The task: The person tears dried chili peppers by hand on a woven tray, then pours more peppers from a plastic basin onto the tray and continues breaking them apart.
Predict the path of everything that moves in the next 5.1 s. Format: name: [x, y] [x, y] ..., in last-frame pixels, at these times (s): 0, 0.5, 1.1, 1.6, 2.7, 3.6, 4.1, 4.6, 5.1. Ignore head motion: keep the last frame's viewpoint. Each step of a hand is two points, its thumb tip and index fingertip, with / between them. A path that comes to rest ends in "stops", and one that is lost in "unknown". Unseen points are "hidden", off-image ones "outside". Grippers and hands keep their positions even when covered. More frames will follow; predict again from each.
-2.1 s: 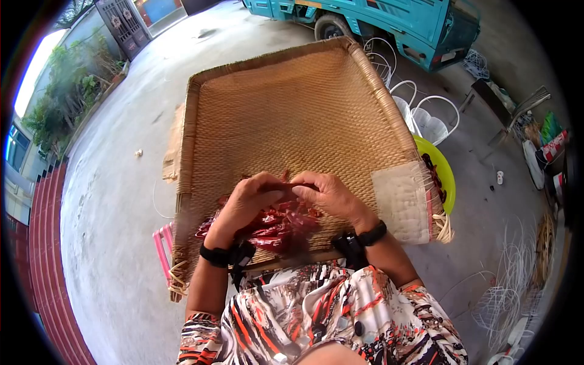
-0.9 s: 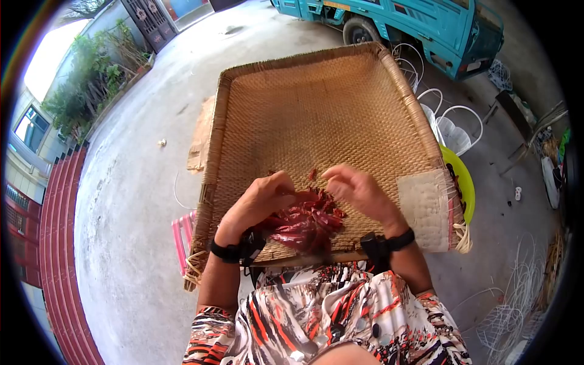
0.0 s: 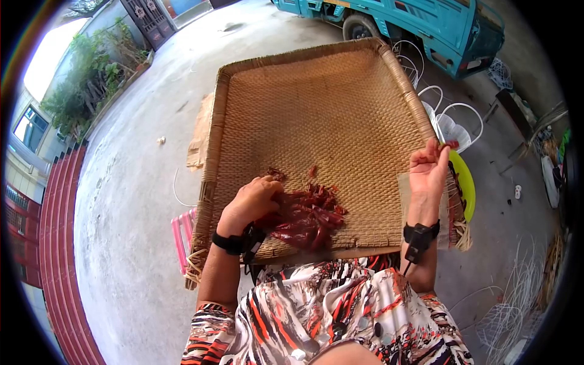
dried red chili pepper: [279, 197] [312, 184] [382, 125] hidden hidden hidden hidden hidden hidden
dried red chili pepper: hidden hidden hidden [321, 235] [365, 141] hidden hidden hidden hidden
dried red chili pepper: hidden hidden hidden hidden hidden [305, 189] [316, 177] [439, 133] hidden
dried red chili pepper: hidden hidden hidden hidden hidden hidden hidden [329, 213] [320, 197]
left hand: [276, 204]/[280, 192] [300, 193]/[300, 184] [299, 205]/[303, 193] [321, 250]/[326, 229] [306, 210]/[301, 203] [314, 198]/[309, 183] [306, 165]/[312, 168] [319, 218]/[321, 207] [316, 208]/[319, 201]
right hand: [441, 146]/[434, 141] [327, 184]/[323, 175] [385, 141]/[376, 141] [429, 143]/[422, 138] [375, 149]/[372, 143] [328, 187]/[324, 172] [328, 187]/[325, 181] [440, 140]/[454, 133] [324, 193]/[322, 189]

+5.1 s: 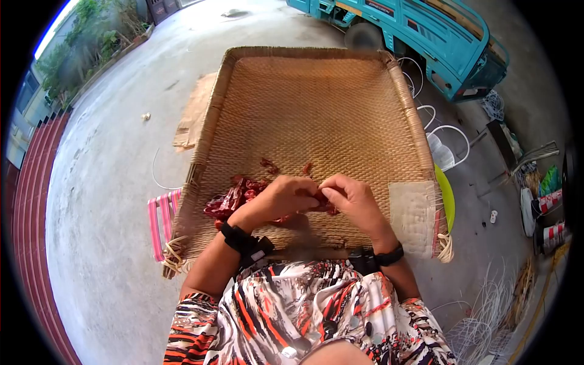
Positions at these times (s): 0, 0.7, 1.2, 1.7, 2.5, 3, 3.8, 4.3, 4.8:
dried red chili pepper: hidden hidden [307, 190] [382, 143] hidden hidden hidden hidden hidden
dried red chili pepper: hidden hidden hidden hidden [316, 186] [407, 145] hidden hidden hidden
dried red chili pepper: hidden hidden hidden hidden hidden hidden [273, 173] [293, 188] [334, 155]
left hand: [313, 205]/[316, 199] [299, 231]/[303, 214] [308, 180]/[307, 175] [303, 191]/[300, 179] [310, 184]/[309, 187] [278, 174]/[274, 167] [267, 183]/[265, 175] [289, 198]/[294, 175] [275, 163]/[274, 151]
right hand: [326, 191]/[323, 187] [441, 159]/[448, 151] [312, 198]/[310, 189] [387, 155]/[379, 153] [324, 187]/[322, 179] [411, 151]/[403, 147] [381, 156]/[375, 153] [307, 181]/[303, 182] [362, 154]/[355, 152]

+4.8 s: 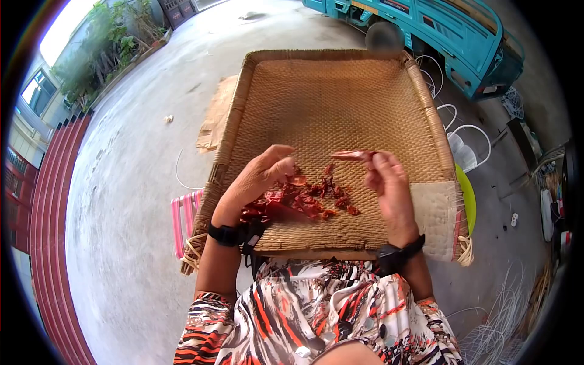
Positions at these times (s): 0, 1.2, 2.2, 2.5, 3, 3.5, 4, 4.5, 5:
dried red chili pepper: hidden [306, 190] [462, 149] hidden hidden hidden hidden hidden hidden
dried red chili pepper: hidden hidden hidden [294, 198] [309, 188] [452, 135] hidden hidden hidden
dried red chili pepper: hidden hidden hidden hidden hidden hidden [293, 192] [315, 190] [372, 149]
left hand: [294, 164]/[293, 153] [290, 200]/[289, 192] [279, 225]/[281, 210] [283, 223]/[284, 208] [309, 196]/[310, 187] [288, 201]/[287, 187] [281, 200]/[282, 190] [303, 203]/[304, 196] [303, 203]/[311, 191]
right hand: [380, 155]/[372, 153] [321, 200]/[318, 196] [464, 155]/[457, 148] [453, 154]/[442, 149] [328, 196]/[323, 189] [449, 150]/[441, 145] [436, 155]/[434, 151] [326, 189]/[322, 182] [387, 153]/[381, 151]

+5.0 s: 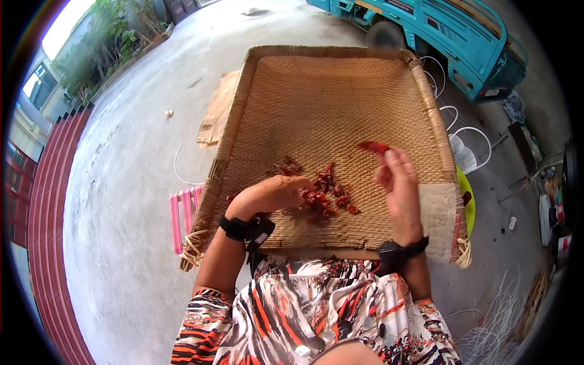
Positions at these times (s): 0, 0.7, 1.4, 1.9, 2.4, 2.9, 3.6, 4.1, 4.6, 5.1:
dried red chili pepper: hidden [255, 192] [312, 176] [318, 176] [319, 174] [441, 134] hidden hidden hidden hidden
dried red chili pepper: hidden hidden hidden hidden hidden [304, 210] [308, 180] [310, 171] [314, 188] [444, 135]
left hand: [304, 200]/[312, 189] [255, 200]/[255, 172] [305, 187]/[301, 179] [313, 185]/[311, 181] [298, 155]/[310, 179] [299, 229]/[311, 210] [302, 202]/[297, 197] [302, 184]/[301, 171] [306, 191]/[309, 181] [299, 229]/[319, 209]
right hand: [390, 153]/[383, 150] [325, 213]/[320, 196] [328, 214]/[325, 204] [333, 183]/[332, 172] [340, 178]/[337, 183] [444, 152]/[438, 152] [426, 155]/[422, 146] [472, 158]/[481, 154] [326, 183]/[326, 179] [446, 152]/[438, 146]

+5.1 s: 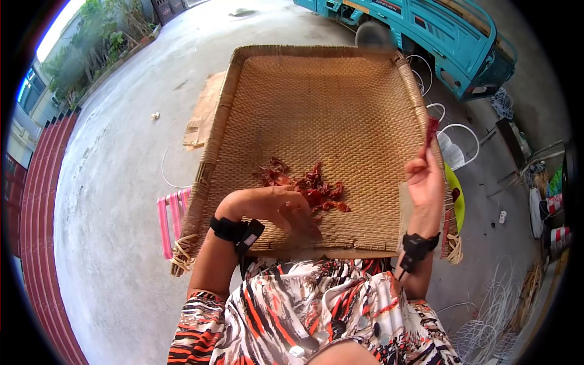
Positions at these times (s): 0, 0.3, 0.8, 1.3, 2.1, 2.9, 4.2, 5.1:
dried red chili pepper: [306, 224] [301, 213] [300, 184] [458, 147] hidden hidden hidden hidden
dried red chili pepper: hidden hidden hidden [268, 173] [308, 178] hidden hidden hidden
dried red chili piece: hidden hidden hidden hidden hidden [283, 164] [319, 171] hidden
left hand: [288, 230]/[307, 210] [294, 218]/[303, 202] [295, 194]/[299, 178] [265, 178]/[267, 163] [301, 185]/[301, 182] [278, 173]/[283, 158] [319, 179]/[321, 166] [276, 190]/[280, 182]
right hand: [433, 149]/[425, 144] [444, 153]/[432, 147] [319, 184]/[315, 183] [450, 157]/[446, 152] [322, 179]/[317, 173] [447, 167]/[439, 159] [328, 176]/[324, 173] [390, 157]/[394, 148]

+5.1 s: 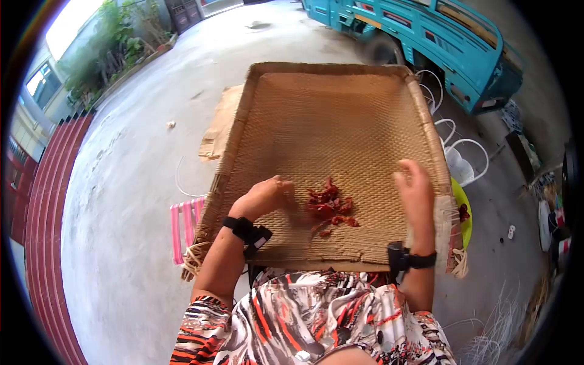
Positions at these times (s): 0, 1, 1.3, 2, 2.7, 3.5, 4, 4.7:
bunch of dried chili scraps: [328, 192] [401, 183] hidden hidden hidden hidden hidden hidden
dried red chili pepper: hidden hidden [348, 198] [348, 201] [348, 199] [400, 176] hidden hidden
dried red chili piece: hidden hidden hidden hidden hidden hidden [329, 192] [341, 190]
left hand: [287, 203]/[291, 196] [343, 194]/[342, 191] [344, 204]/[343, 203] [343, 205]/[341, 205] [342, 198]/[342, 200] [324, 189]/[324, 185] [319, 197]/[327, 186] [335, 193]/[335, 184]
right hand: [397, 174]/[401, 165] [407, 183]/[406, 178] [395, 184]/[396, 183] [457, 176]/[461, 169] [357, 196]/[353, 195] [412, 173]/[410, 175] [439, 179]/[444, 171] [348, 184]/[347, 185]

